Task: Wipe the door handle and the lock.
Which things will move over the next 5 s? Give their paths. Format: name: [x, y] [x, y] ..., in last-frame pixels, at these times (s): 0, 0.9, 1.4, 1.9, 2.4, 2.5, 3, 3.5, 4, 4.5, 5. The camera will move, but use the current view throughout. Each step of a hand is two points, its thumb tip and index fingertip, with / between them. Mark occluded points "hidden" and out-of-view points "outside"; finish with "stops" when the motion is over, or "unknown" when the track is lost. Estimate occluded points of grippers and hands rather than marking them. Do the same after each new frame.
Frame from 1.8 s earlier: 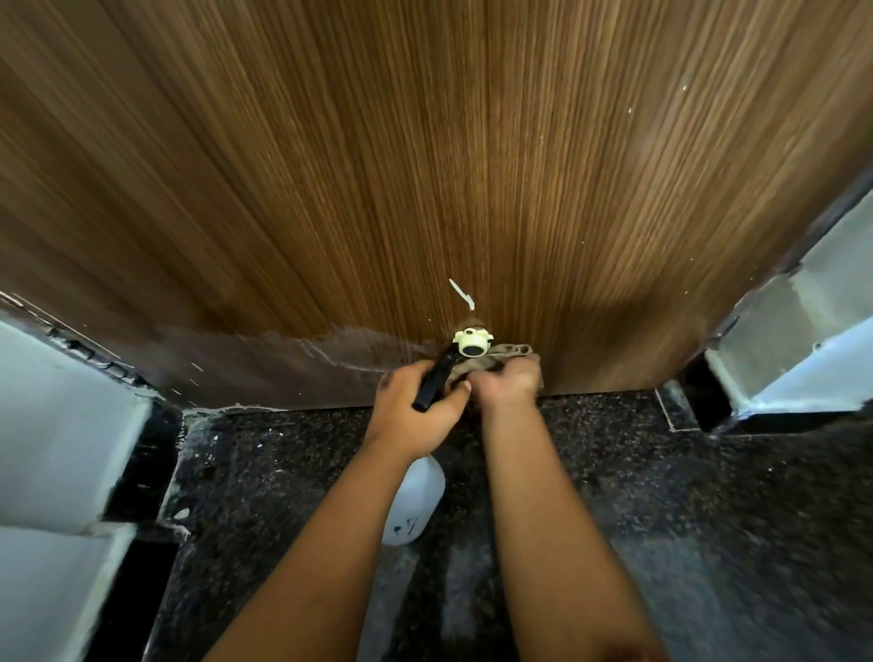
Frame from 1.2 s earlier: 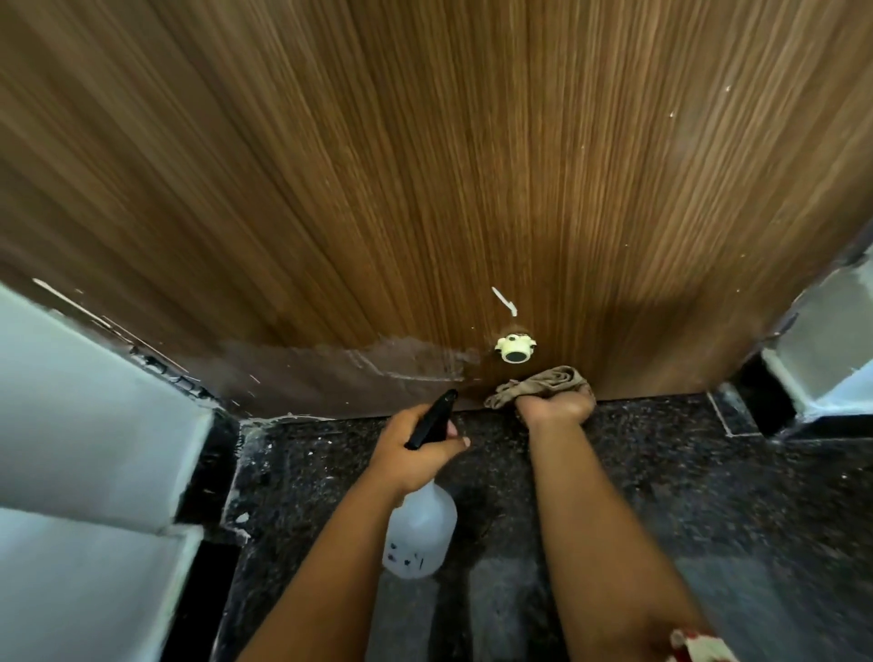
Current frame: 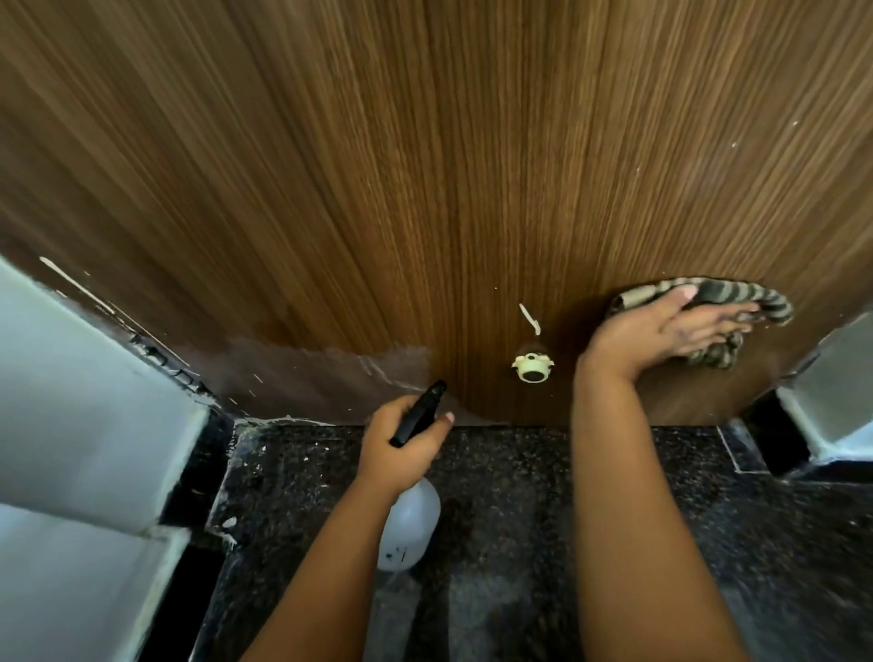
white spray bottle with black nozzle: [409, 512] [376, 551] [359, 567] [327, 546] [312, 538] [312, 545] [281, 537] [265, 538] [204, 507] [180, 504] [174, 497]
brown checkered cloth: [709, 300] [472, 399] [455, 291] [384, 367] [517, 405] [493, 403] [354, 329] [330, 303] [338, 399] [63, 149] [122, 274]
left hand: [449, 412]/[436, 425] [410, 444]/[398, 446] [398, 438]/[383, 458] [352, 439]/[345, 449] [334, 430]/[329, 445] [335, 436]/[331, 447] [304, 430]/[290, 454] [284, 420]/[284, 453] [195, 393]/[216, 404] [162, 390]/[180, 411] [163, 399]/[168, 409]
right hand: [689, 282]/[722, 310] [480, 424]/[451, 400] [421, 323]/[419, 267] [379, 406]/[338, 384] [492, 430]/[480, 412] [471, 447]/[458, 430] [357, 372]/[313, 341] [313, 347]/[280, 308] [319, 434]/[291, 419] [80, 207]/[8, 146] [134, 320]/[81, 287]

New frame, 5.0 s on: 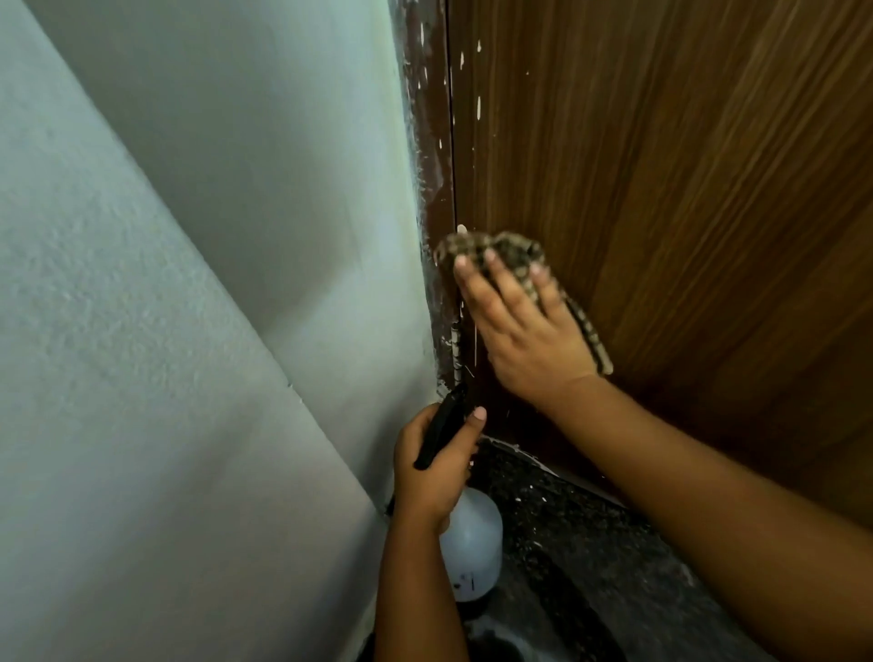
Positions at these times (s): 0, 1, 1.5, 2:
white spray bottle with black nozzle: [471, 530] [466, 554] [516, 596] outside
brown checkered cloth: [510, 265] [514, 433] [694, 521] [783, 628]
left hand: [481, 409]/[475, 419] [468, 435]/[469, 447] [549, 478]/[542, 488] [664, 596]/[626, 581]
right hand: [494, 316]/[466, 265] [481, 462]/[456, 434] [677, 560]/[661, 540] [759, 564]/[739, 556]

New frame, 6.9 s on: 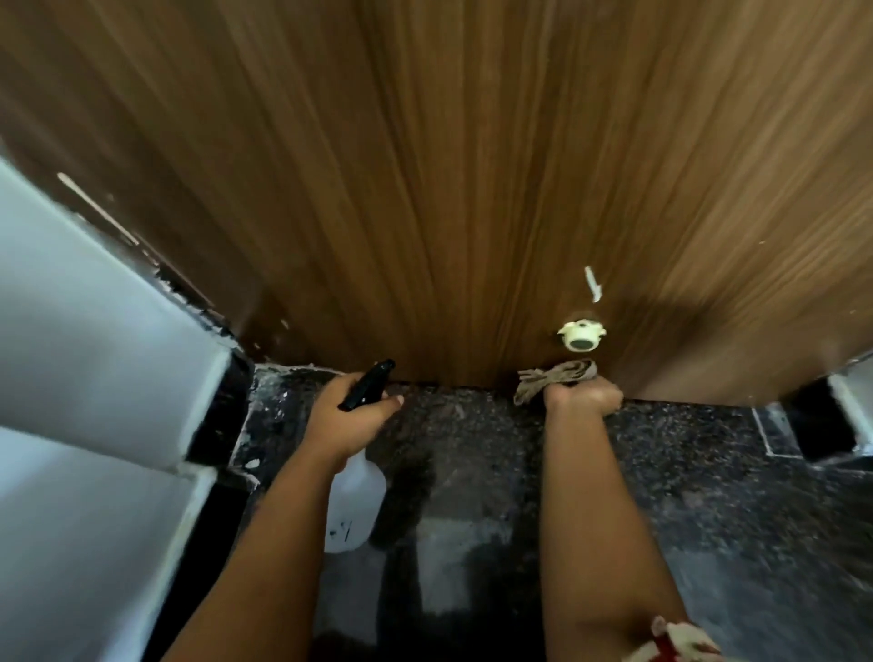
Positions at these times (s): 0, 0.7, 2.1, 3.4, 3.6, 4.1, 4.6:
white spray bottle with black nozzle: [355, 490] [268, 488] [485, 490] [491, 466] [502, 470] [493, 467] [494, 464]
brown checkered cloth: hidden [246, 366] [690, 338] [573, 333] [587, 338] [573, 331] [565, 345]
left hand: [399, 396]/[385, 404] [258, 401]/[256, 394] [568, 397]/[541, 403] [536, 352]/[514, 367] [546, 357]/[526, 365] [535, 350]/[514, 363] [537, 350]/[518, 358]

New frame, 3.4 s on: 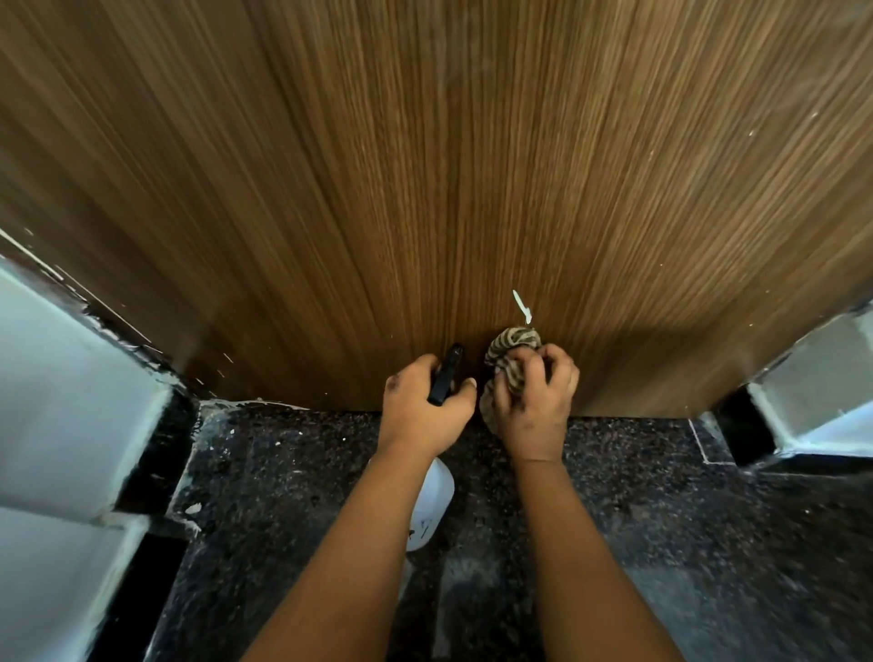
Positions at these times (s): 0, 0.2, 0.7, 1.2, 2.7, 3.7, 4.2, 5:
white spray bottle with black nozzle: [431, 491] [442, 495] [433, 492] [433, 489] [441, 492] [439, 504] [444, 508] [444, 508]
brown checkered cloth: [510, 355] [520, 360] [511, 354] [504, 367] [508, 426] [512, 381] [515, 382] [518, 387]
left hand: [472, 375]/[452, 390] [481, 380]/[464, 388] [470, 373]/[451, 387] [472, 373]/[454, 382] [491, 398]/[480, 401] [488, 400]/[473, 410] [495, 407]/[481, 414] [499, 405]/[486, 412]
right hand: [503, 375]/[520, 352] [511, 352]/[533, 352] [495, 375]/[515, 350] [524, 347]/[528, 350] [537, 393]/[521, 392] [524, 367]/[527, 349] [516, 368]/[530, 353] [528, 369]/[534, 356]

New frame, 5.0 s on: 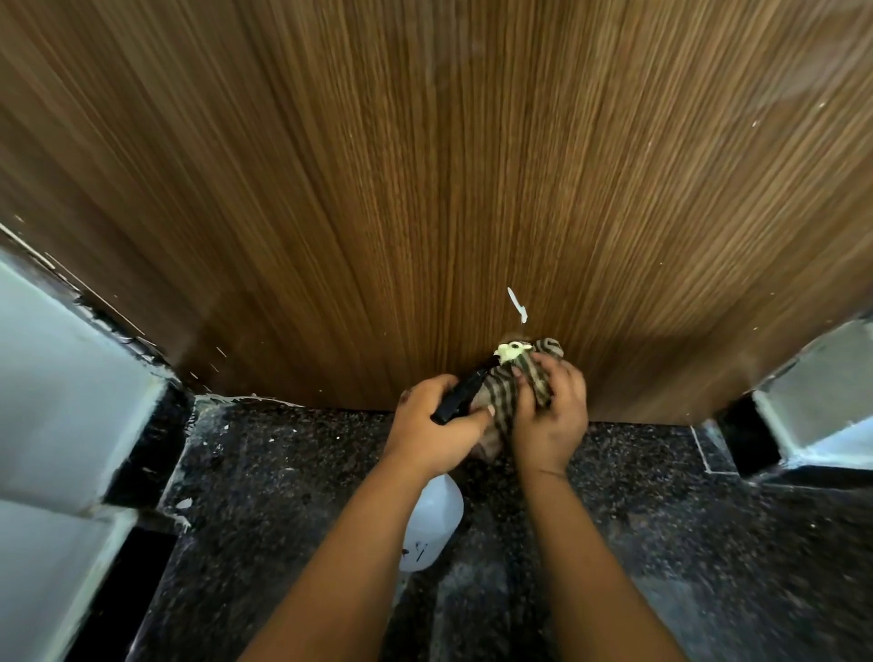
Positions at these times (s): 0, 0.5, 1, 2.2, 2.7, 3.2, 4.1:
white spray bottle with black nozzle: [432, 510] [437, 494] [437, 502] [427, 488] [414, 494] [412, 493] [425, 498]
brown checkered cloth: [513, 388] [509, 396] [500, 377] [523, 374] [557, 386] [588, 397] [523, 376]
left hand: [492, 405]/[478, 413] [496, 386]/[479, 394] [491, 396]/[484, 386] [478, 380]/[462, 388] [461, 383]/[456, 379] [458, 379]/[442, 388] [474, 387]/[459, 396]
right hand: [524, 370]/[531, 356] [517, 372]/[533, 368] [510, 364]/[494, 365] [539, 396]/[530, 354] unknown

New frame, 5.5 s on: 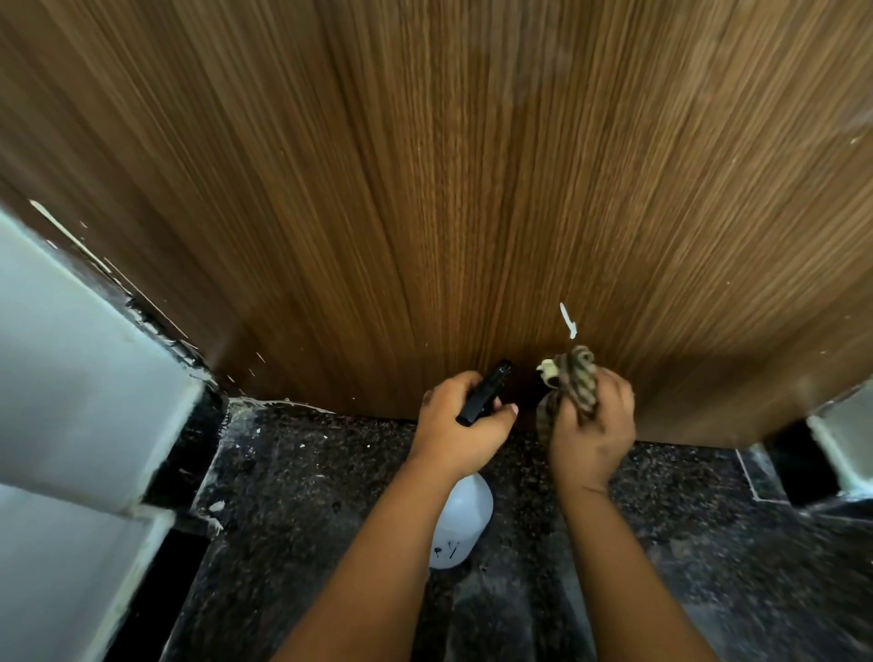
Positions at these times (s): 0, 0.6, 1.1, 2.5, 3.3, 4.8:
white spray bottle with black nozzle: [461, 509] [399, 475] [339, 508] hidden hidden hidden
brown checkered cloth: [573, 382] [471, 374] [395, 440] hidden hidden hidden
left hand: [513, 403]/[497, 410] [443, 363]/[435, 359] [383, 410]/[380, 409] unknown
right hand: [573, 387]/[580, 368] [498, 356]/[474, 349] [402, 393]/[380, 409] unknown

